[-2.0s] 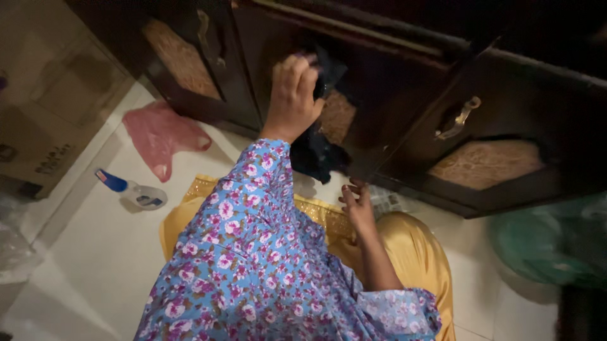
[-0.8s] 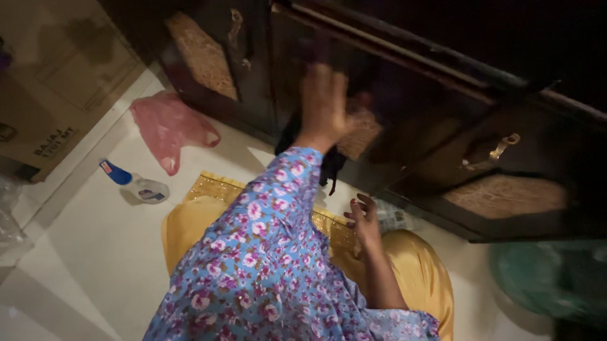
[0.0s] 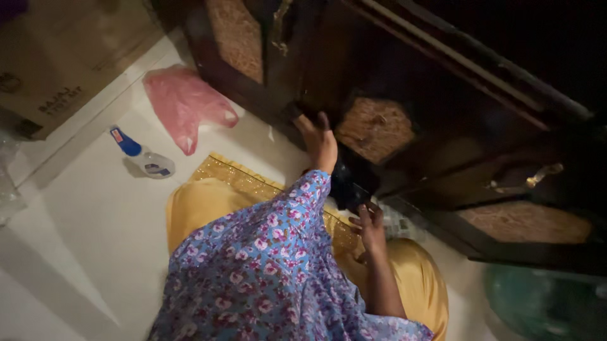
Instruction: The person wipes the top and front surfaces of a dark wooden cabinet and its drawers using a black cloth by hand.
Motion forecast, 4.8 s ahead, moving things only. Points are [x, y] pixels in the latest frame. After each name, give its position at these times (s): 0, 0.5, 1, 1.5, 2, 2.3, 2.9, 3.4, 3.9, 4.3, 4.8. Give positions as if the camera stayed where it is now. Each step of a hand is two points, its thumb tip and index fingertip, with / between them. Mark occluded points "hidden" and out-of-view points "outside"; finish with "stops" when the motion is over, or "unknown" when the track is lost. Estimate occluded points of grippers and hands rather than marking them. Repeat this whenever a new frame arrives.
black cloth: [341, 170] [307, 133] [309, 150] [318, 166] [328, 167] [317, 163] [323, 163] [279, 136] [311, 168] [322, 181] [343, 181]
left hand: [323, 114]/[296, 110] [355, 91]/[315, 64] [351, 110]/[317, 97] [323, 127]/[305, 126] [283, 120]/[269, 123] [269, 117]/[258, 120] [288, 123]/[280, 124] [224, 86]/[212, 88] [272, 120]/[260, 116] [308, 147]/[298, 135] [331, 175]/[342, 164]
right hand: [364, 207]/[369, 202] [365, 206]/[368, 200] [366, 214]/[369, 209] [366, 215]/[368, 210] [370, 218]/[372, 211] [365, 217]/[368, 211] [366, 212]/[369, 208] [368, 213]/[367, 207] [362, 213]/[363, 207] [356, 212]/[359, 207] [346, 218]/[366, 200]

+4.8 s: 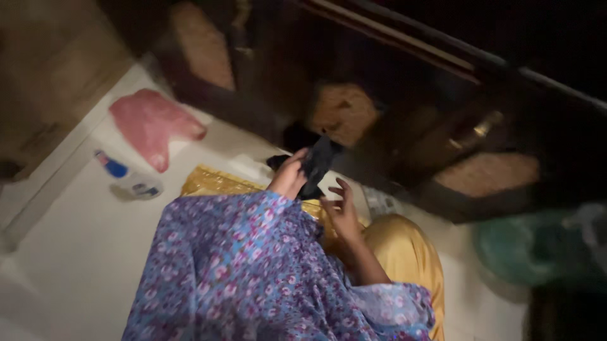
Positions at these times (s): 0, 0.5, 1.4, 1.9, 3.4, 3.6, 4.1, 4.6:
black cloth: [315, 166] [275, 193] outside [398, 35] outside outside outside outside
left hand: [302, 161]/[311, 150] [246, 182]/[255, 168] [158, 163]/[170, 150] [159, 165]/[170, 149] [160, 157]/[175, 142] [166, 153]/[177, 139] [160, 149]/[171, 137] [163, 142]/[171, 140]
right hand: [322, 199]/[338, 179] [305, 214]/[305, 209] outside [362, 36]/[398, 23] outside outside outside outside

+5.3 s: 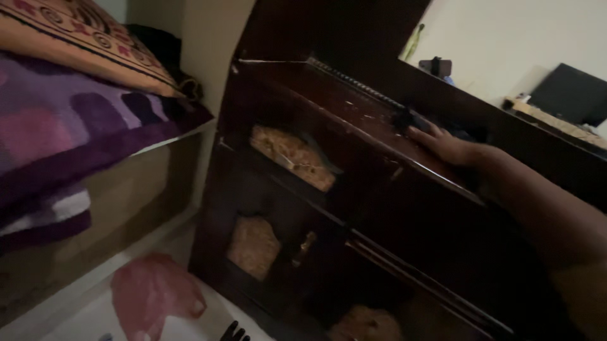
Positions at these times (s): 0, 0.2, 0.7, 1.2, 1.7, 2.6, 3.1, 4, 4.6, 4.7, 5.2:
black cloth: [432, 128] [350, 91] [295, 79] [446, 152] [557, 211] [372, 111] [516, 193] [509, 188] [586, 243] [585, 238] [480, 175]
left hand: [194, 295]/[201, 290] [174, 278]/[182, 272] [158, 260]/[167, 252] [152, 280]/[162, 269] [148, 263]/[159, 253] [182, 298]/[194, 285] [213, 325]/[220, 311] [421, 171]/[412, 160] [426, 168]/[417, 162] [425, 169]/[416, 163] [424, 174]/[416, 158]
right hand: [411, 129]/[422, 120] [321, 97]/[332, 83] [284, 118]/[272, 73] [448, 172]/[424, 139] [535, 207]/[571, 211] [361, 144]/[355, 104] [485, 217]/[506, 187] [478, 195]/[491, 186] [587, 258]/[581, 253] [572, 249]/[572, 246] [459, 192]/[466, 177]

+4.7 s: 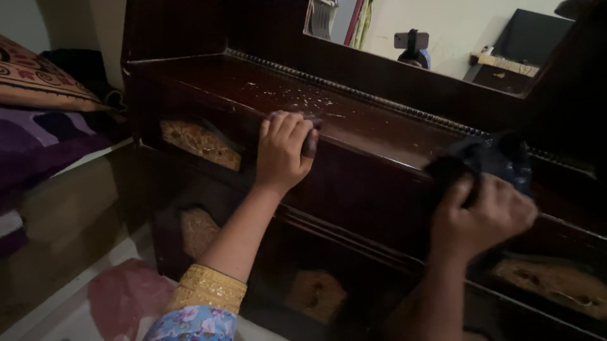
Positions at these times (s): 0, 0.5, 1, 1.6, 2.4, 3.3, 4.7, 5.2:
black cloth: [484, 169] [363, 127] [479, 170] [420, 145] [427, 145] [570, 182] [403, 113] [384, 128]
left hand: [315, 132]/[309, 127] [315, 137]/[308, 123] [314, 132]/[310, 124] [309, 132]/[304, 126] [310, 132]/[305, 127] [303, 128]/[300, 126] [309, 136]/[305, 129] [304, 135]/[300, 130]
right hand: [469, 182]/[476, 179] [344, 148]/[352, 132] [483, 191]/[491, 183] [408, 170]/[421, 163] [412, 154]/[417, 155] [573, 198]/[587, 197] [378, 123]/[387, 112] [401, 154]/[405, 134]

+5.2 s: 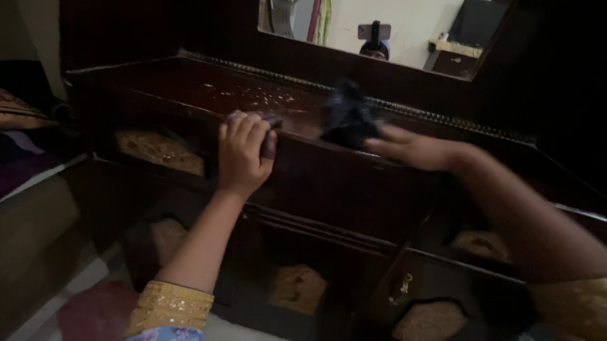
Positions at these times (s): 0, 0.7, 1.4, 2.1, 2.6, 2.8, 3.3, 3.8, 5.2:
black cloth: [351, 118] [522, 155] [386, 135] [589, 185] outside [554, 193] [449, 208] outside [548, 261]
left hand: [273, 131]/[268, 126] [274, 126]/[268, 125] [267, 123]/[265, 125] [260, 133]/[256, 136] [259, 132]/[257, 137] [261, 130]/[258, 136] [254, 127]/[253, 130] [253, 135]/[252, 133] [255, 131]/[257, 134]
right hand: [368, 143]/[370, 123] [557, 191]/[575, 194] [356, 150]/[373, 137] [561, 195]/[592, 198] outside [522, 232]/[555, 214] [414, 218]/[472, 186] [606, 247]/outside [563, 244]/outside

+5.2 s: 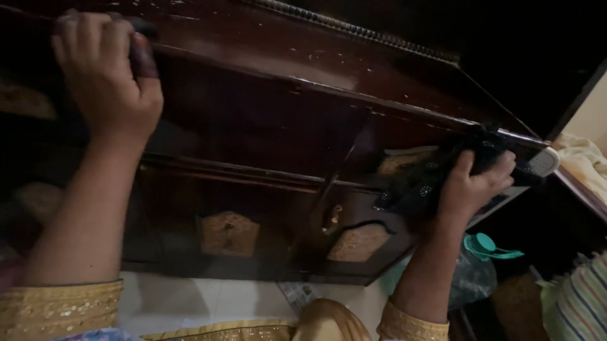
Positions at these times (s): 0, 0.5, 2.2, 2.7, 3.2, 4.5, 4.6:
black cloth: [455, 170] [359, 151] [382, 191] [469, 211] [492, 164] [428, 177] [422, 172]
left hand: [124, 49]/[130, 53] [122, 53]/[121, 49] [133, 56]/[145, 55] unknown
right hand: [468, 154]/[512, 151] [330, 156]/[363, 139] [360, 197]/[375, 188] [452, 215]/[486, 194] [468, 167]/[505, 139] [432, 169]/[455, 172] [427, 164]/[436, 165]

